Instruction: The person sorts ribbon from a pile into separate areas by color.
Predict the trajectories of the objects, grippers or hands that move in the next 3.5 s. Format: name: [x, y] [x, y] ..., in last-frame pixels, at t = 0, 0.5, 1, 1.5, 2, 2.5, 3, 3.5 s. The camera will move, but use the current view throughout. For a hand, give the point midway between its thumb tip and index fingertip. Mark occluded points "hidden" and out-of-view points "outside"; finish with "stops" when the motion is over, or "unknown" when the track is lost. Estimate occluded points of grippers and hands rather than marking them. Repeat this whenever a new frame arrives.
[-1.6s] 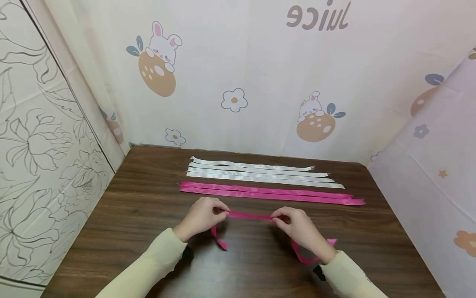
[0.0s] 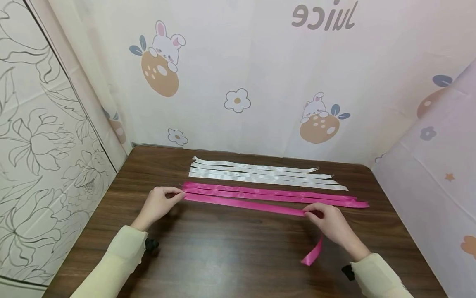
left hand: [191, 195] [187, 196] [188, 197] [189, 197] [189, 196] [189, 196] [188, 194] [185, 186]
right hand: [313, 216] [330, 214] [339, 215] [340, 215] [341, 213] [347, 210] [349, 209] [351, 202]

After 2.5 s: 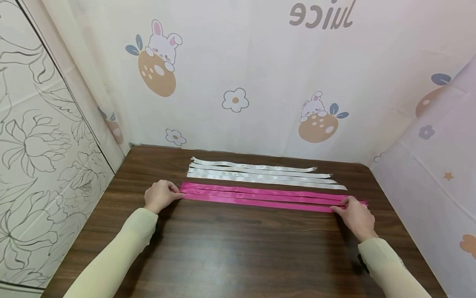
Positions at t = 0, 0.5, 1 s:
left hand: [187, 196] [186, 195] [184, 187]

